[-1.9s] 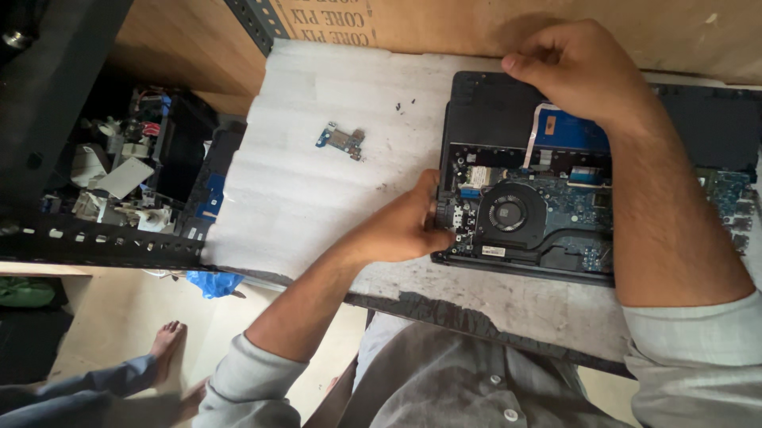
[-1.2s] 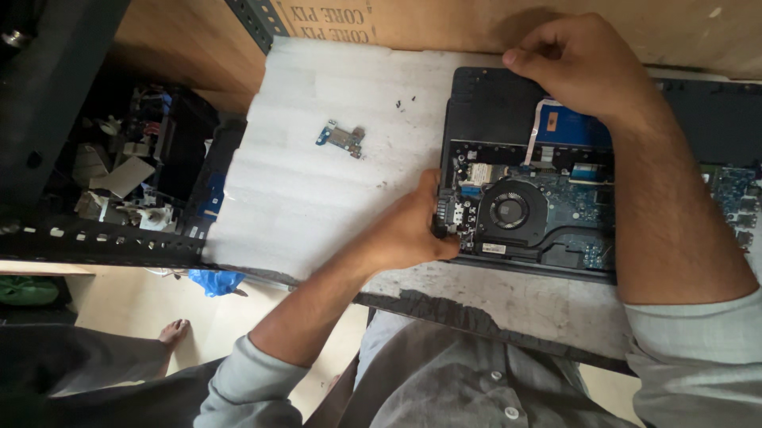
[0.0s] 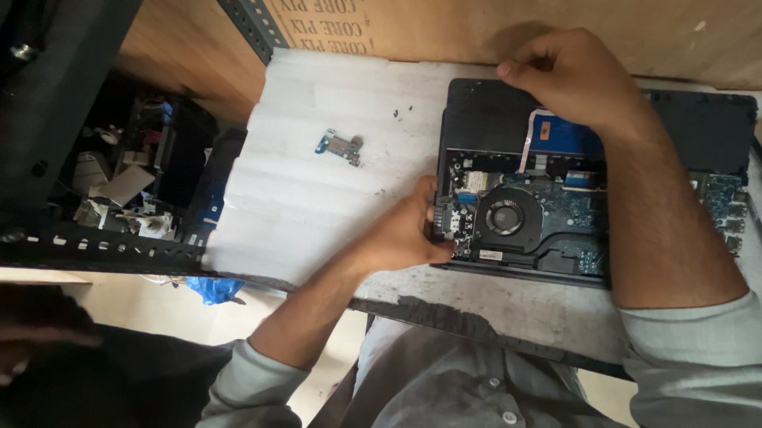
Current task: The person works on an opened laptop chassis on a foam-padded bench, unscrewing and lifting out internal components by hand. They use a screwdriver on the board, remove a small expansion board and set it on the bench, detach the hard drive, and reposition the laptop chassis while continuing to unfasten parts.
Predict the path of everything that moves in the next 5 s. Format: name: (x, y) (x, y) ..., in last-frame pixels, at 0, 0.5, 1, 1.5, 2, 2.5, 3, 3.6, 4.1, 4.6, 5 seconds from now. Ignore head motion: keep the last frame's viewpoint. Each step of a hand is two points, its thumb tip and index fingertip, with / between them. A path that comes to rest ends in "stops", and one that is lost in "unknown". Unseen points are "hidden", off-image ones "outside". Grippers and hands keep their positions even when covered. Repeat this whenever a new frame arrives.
opened black laptop chassis: (598, 185) (597, 187) (596, 186) (594, 185) (583, 184) (553, 189) (537, 190) (553, 184) (564, 185) stops
left hand: (453, 249)/(454, 189) (451, 250)/(448, 191) (451, 248)/(446, 187) (449, 251)/(443, 189) (445, 249)/(447, 185) (433, 252)/(434, 189) (426, 257)/(423, 193) (424, 249)/(421, 189) (430, 253)/(429, 189) (436, 248)/(435, 190) (386, 195)/(393, 173)
right hand: (496, 71)/(506, 65) (495, 72)/(507, 66) (497, 72)/(508, 68) (495, 71)/(507, 66) (484, 66)/(501, 69) (459, 65)/(484, 72) (451, 78)/(476, 85) (446, 54)/(467, 58) (450, 57)/(470, 56) (450, 58)/(470, 59) (454, 70)/(472, 69)

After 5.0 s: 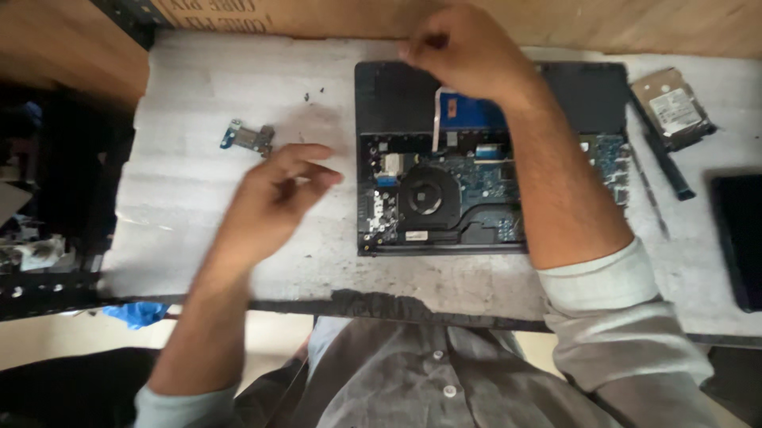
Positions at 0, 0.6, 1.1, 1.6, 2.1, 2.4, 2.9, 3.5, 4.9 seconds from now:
opened black laptop chassis: (494, 157) (479, 163) (469, 172) (463, 172) (463, 172) (466, 169) (470, 168) (476, 159) (477, 158)
left hand: (323, 186)/(328, 161) (337, 187)/(332, 166) (343, 190)/(337, 169) (341, 194)/(337, 171) (342, 197)/(336, 170) (350, 269)/(338, 176) (357, 256)/(345, 239) (266, 193)/(262, 185) (352, 218)/(355, 206)
right hand: (376, 48)/(394, 46) (386, 75)/(395, 79) (381, 88)/(390, 89) (366, 99)/(375, 89) (443, 128)/(440, 83) (591, 208)/(606, 164) (570, 254)/(605, 210) (579, 250)/(600, 222) (585, 249)/(608, 219)

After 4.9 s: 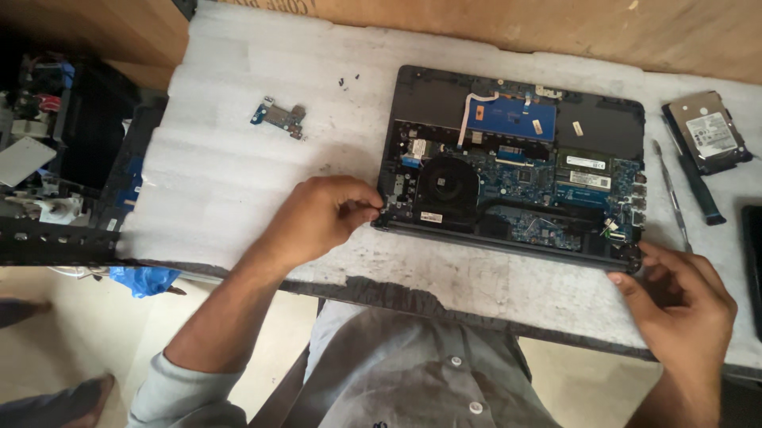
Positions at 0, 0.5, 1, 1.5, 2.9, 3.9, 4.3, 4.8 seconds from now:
opened black laptop chassis: (512, 166) (512, 166) (514, 166) (509, 166) (505, 168) (576, 99) stops
left hand: (374, 214)/(378, 202) (376, 214)/(387, 200) (369, 224)/(400, 216) (362, 222)/(396, 214) (403, 120)/(379, 132) (404, 68)/(424, 6) (394, 166)/(413, 32) (408, 169)/(411, 36)
right hand: (615, 276)/(644, 247) (619, 276)/(647, 248) (618, 277)/(647, 247) (611, 278)/(638, 245) (680, 146)/(689, 135) outside outside outside/(761, 64)

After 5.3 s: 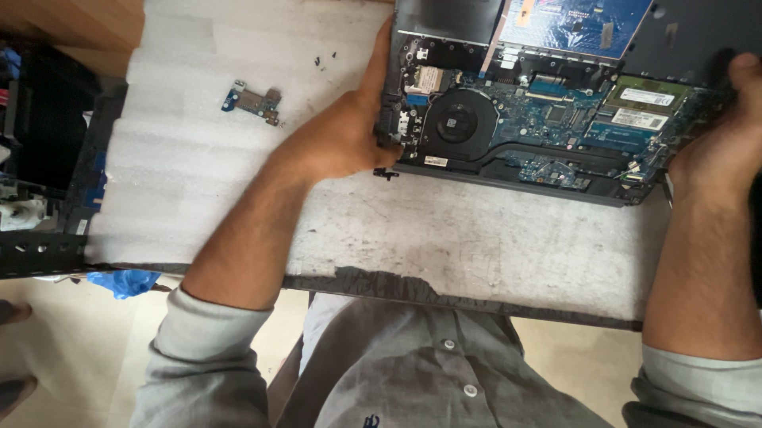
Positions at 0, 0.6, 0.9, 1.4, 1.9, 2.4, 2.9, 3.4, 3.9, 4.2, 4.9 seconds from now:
opened black laptop chassis: (554, 80) (552, 79) (545, 93) (503, 143) (501, 153) stops
small blue expansion board: (251, 102) (251, 102) (251, 102) (251, 102) (251, 102) (251, 102) (253, 95) (464, 103) (506, 162) (510, 176) (509, 170)
left hand: (396, 155)/(383, 21) (405, 147)/(386, 17) (405, 96)/(387, 18) (395, 104)/(371, 102) (409, 97)/(365, 121) (287, 52)/(260, 29) (273, 108)/(245, 68) (420, 108)/(413, 91) (471, 184)/(455, 163) (474, 201)/(463, 180) (474, 196)/(461, 177)
right hand: (742, 68)/(726, 49) (736, 64)/(734, 41) (734, 62)/(727, 42) (642, 99)/(636, 114) (643, 96)/(636, 121) (649, 85)/(657, 86) (677, 65)/(681, 68) (595, 134)/(584, 95) (565, 171)/(550, 158) (558, 181)/(546, 175) (553, 176)/(544, 174)

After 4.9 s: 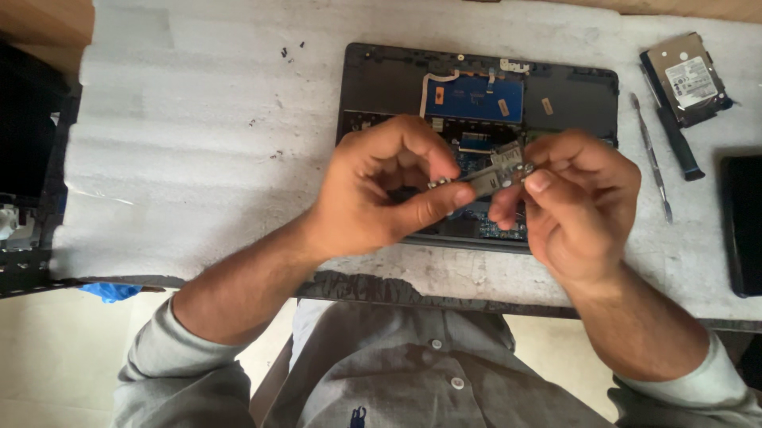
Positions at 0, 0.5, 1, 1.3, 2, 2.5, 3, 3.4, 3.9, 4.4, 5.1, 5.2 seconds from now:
small blue expansion board: (488, 175) (475, 159) (471, 154) (463, 164) (481, 233) (456, 149) (462, 159) (459, 156) (459, 154) (458, 155) (428, 145) (432, 154)
left hand: (456, 200)/(441, 181) (445, 174)/(430, 155) (450, 181)/(451, 144) (453, 186)/(456, 164) (456, 238)/(468, 248) (451, 162)/(440, 144) (459, 172)/(451, 156) (454, 169)/(444, 154) (452, 170)/(444, 154) (436, 143)/(440, 130) (428, 141)/(436, 102) (428, 146)/(441, 109)
right hand: (535, 175)/(526, 173) (512, 160)/(507, 128) (520, 162)/(507, 142) (514, 168)/(507, 150) (499, 229)/(545, 234) (503, 161)/(501, 147) (501, 164)/(506, 158) (503, 163)/(504, 157) (504, 165)/(506, 158) (503, 161)/(505, 149) (436, 194)/(460, 166) (437, 204)/(470, 127)

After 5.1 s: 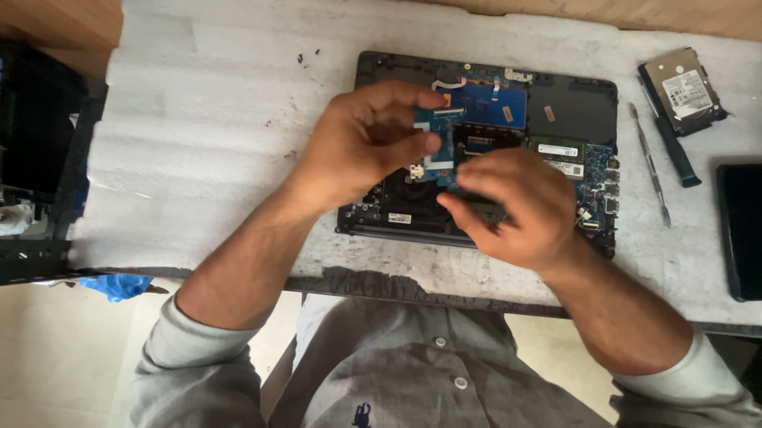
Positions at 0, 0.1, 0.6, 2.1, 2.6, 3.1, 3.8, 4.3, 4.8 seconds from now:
small blue expansion board: (436, 145) (440, 153) (441, 158) (466, 153) (467, 147) (490, 158) (468, 174) (446, 164) (400, 188)
left hand: (435, 144)/(443, 107) (435, 148)/(448, 114) (430, 143)/(447, 116) (434, 142)/(435, 124) (434, 144)/(439, 104) (452, 173)/(463, 114) (449, 163)/(456, 122) (437, 147)/(442, 105) (370, 131)/(361, 123)
right hand: (441, 195)/(465, 167) (442, 205)/(476, 130) (437, 212)/(461, 123) (473, 202)/(511, 88) (486, 169)/(505, 109) (506, 146)/(515, 152) (484, 171)/(494, 165) (446, 216)/(478, 130) (415, 231)/(421, 169)

